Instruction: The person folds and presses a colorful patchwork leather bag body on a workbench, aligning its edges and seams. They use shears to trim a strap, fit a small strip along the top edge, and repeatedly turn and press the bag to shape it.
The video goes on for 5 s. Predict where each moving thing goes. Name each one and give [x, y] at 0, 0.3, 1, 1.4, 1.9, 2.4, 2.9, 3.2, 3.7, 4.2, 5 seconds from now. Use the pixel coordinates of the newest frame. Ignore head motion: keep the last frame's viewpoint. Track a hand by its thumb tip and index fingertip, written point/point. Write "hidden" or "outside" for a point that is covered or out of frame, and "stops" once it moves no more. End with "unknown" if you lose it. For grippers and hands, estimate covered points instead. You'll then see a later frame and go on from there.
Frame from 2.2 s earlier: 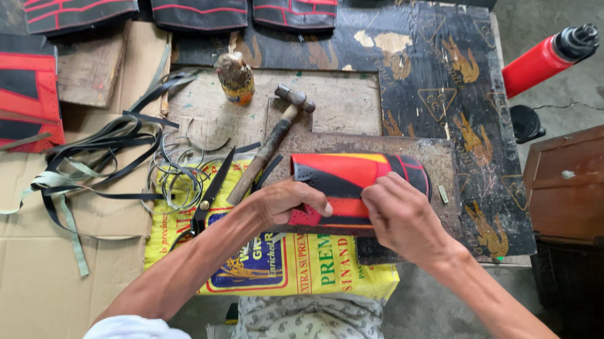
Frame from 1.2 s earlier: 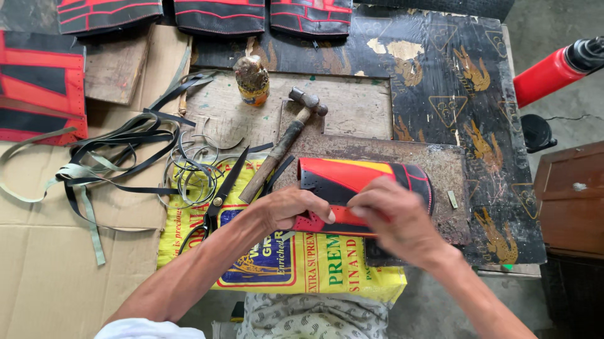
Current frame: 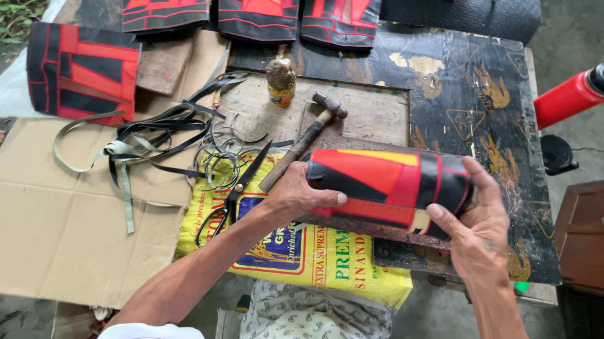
red and black patchwork leather bag body: [387, 190] [395, 142] [371, 157] [352, 144] [364, 147] [364, 147] [364, 147] [364, 147] [414, 158] [446, 147] [392, 169]
short thin black leather strip: hidden hidden hidden hidden [171, 106] [184, 92] [250, 118] [282, 157] [349, 134] [354, 132] [343, 139]
left hand: [341, 200]/[347, 179] [345, 201]/[348, 187] [184, 133]/[196, 123] [175, 118]/[182, 120] [154, 104]/[153, 100] [180, 96]/[179, 94] [251, 123]/[247, 118] [282, 158]/[287, 161] [341, 138]/[345, 144] [368, 111]/[374, 117] [363, 117]/[364, 124]
right hand: [432, 211]/[468, 163] [420, 189]/[461, 128] [429, 160]/[450, 151] [271, 139]/[269, 122] [203, 132]/[191, 117] [197, 95]/[194, 95] [253, 108]/[257, 112] [429, 121]/[438, 111] [479, 186]/[512, 148] [471, 204]/[560, 182] [445, 225]/[426, 173]

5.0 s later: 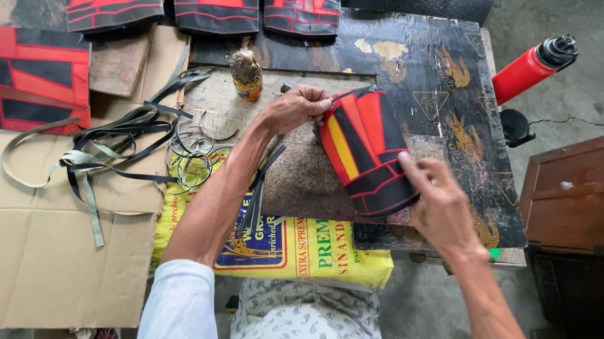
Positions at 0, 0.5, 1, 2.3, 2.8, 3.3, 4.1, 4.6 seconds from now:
red and black patchwork leather bag body: [368, 151] [332, 162] [345, 148] [345, 160] [344, 166] [337, 160] stops
left hand: [335, 101]/[337, 107] [280, 227]/[286, 231] [327, 225]/[343, 218] [350, 191]/[347, 173] [351, 215]/[348, 188] [338, 208]/[336, 185] [331, 206]/[331, 189] [332, 208]/[332, 195]
right hand: [421, 198]/[398, 149] [343, 224]/[330, 173] [339, 212]/[321, 186] [346, 266]/[341, 235] [347, 279]/[338, 249] [338, 268]/[334, 247] [335, 264]/[331, 245] [330, 260]/[330, 243]

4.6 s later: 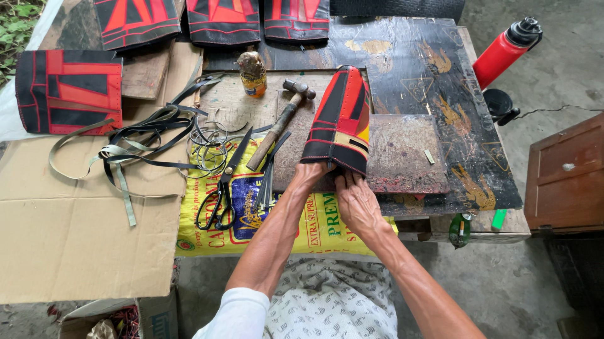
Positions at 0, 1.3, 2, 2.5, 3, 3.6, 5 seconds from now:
left hand: [340, 151]/[339, 142] [342, 152]/[350, 133] [370, 109]/[371, 97] [371, 105]/[377, 97] [368, 102]/[379, 92] [371, 90]/[379, 83] [341, 168]/[350, 152]
right hand: [342, 193]/[341, 179] [333, 182]/[329, 170] [332, 176]/[328, 158] [331, 174]/[324, 153] [324, 167]/[323, 147] [321, 164]/[325, 144] [342, 92]/[343, 76]

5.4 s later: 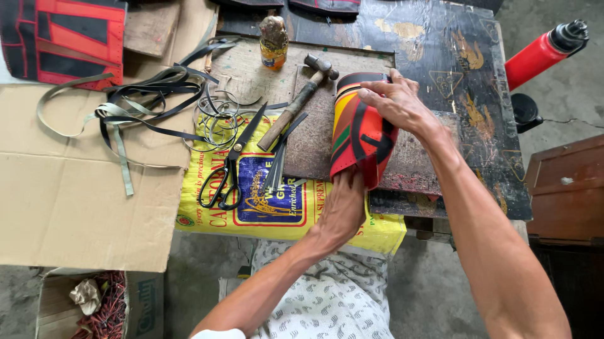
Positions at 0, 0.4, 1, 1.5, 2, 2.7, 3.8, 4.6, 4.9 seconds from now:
left hand: [357, 194]/[357, 174] [359, 175]/[364, 156] [362, 170]/[366, 157] [359, 179]/[364, 159] [355, 181]/[362, 159] [359, 183]/[362, 171] [358, 179]/[362, 165] [354, 183]/[360, 167] [356, 182]/[365, 161]

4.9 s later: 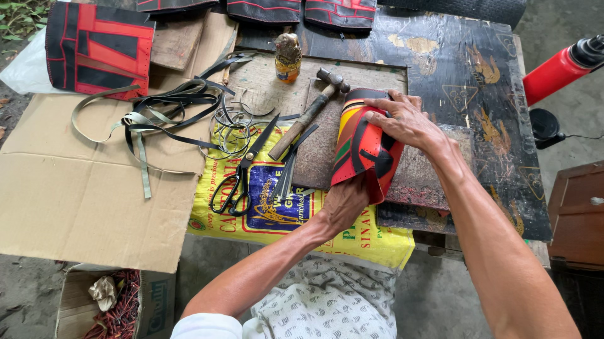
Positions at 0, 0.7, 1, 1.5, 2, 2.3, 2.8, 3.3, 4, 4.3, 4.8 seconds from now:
red and black patchwork leather bag body: [366, 143] [365, 142] [365, 143] [366, 140] [367, 139] [369, 139] [369, 140] [376, 134] [374, 132] stops
left hand: [357, 195]/[366, 175] [358, 197]/[361, 181] [359, 194]/[362, 181] [360, 192]/[365, 174] [359, 189]/[365, 173] [365, 181]/[371, 165] [361, 192]/[369, 173] [366, 165]/[360, 136] [382, 170]/[403, 127] stops
right hand: [366, 119]/[366, 102] [366, 119]/[366, 103] [365, 120]/[365, 103] [366, 117]/[365, 101] [367, 116]/[367, 99] [370, 115]/[369, 99] [372, 117]/[370, 101] [389, 109]/[391, 89] [358, 208]/[351, 187] [348, 197]/[345, 180] [355, 185]/[353, 163]

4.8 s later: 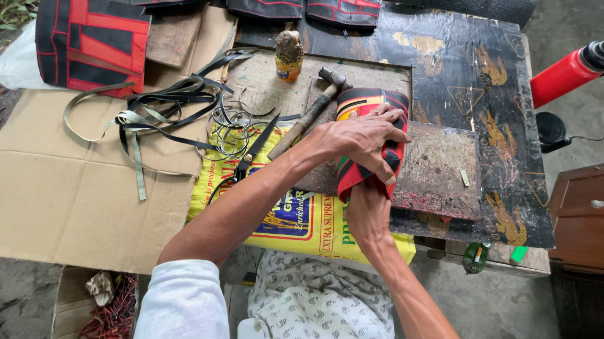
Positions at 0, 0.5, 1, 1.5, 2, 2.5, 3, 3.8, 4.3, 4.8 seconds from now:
left hand: [384, 184]/[406, 138] [385, 183]/[406, 138] [390, 184]/[412, 135] [385, 182]/[404, 134] [385, 182]/[407, 134] [386, 181]/[407, 135] [386, 182]/[407, 136] [385, 177]/[406, 133] [397, 178]/[417, 134] [392, 178]/[414, 135]
right hand: [355, 197]/[353, 175] [350, 185]/[359, 169] [363, 190]/[374, 172] [362, 190]/[370, 174] [361, 191]/[365, 175] [359, 192]/[362, 177] [358, 189]/[363, 175] [364, 211]/[359, 191] [366, 191]/[366, 174] [367, 191]/[364, 173]

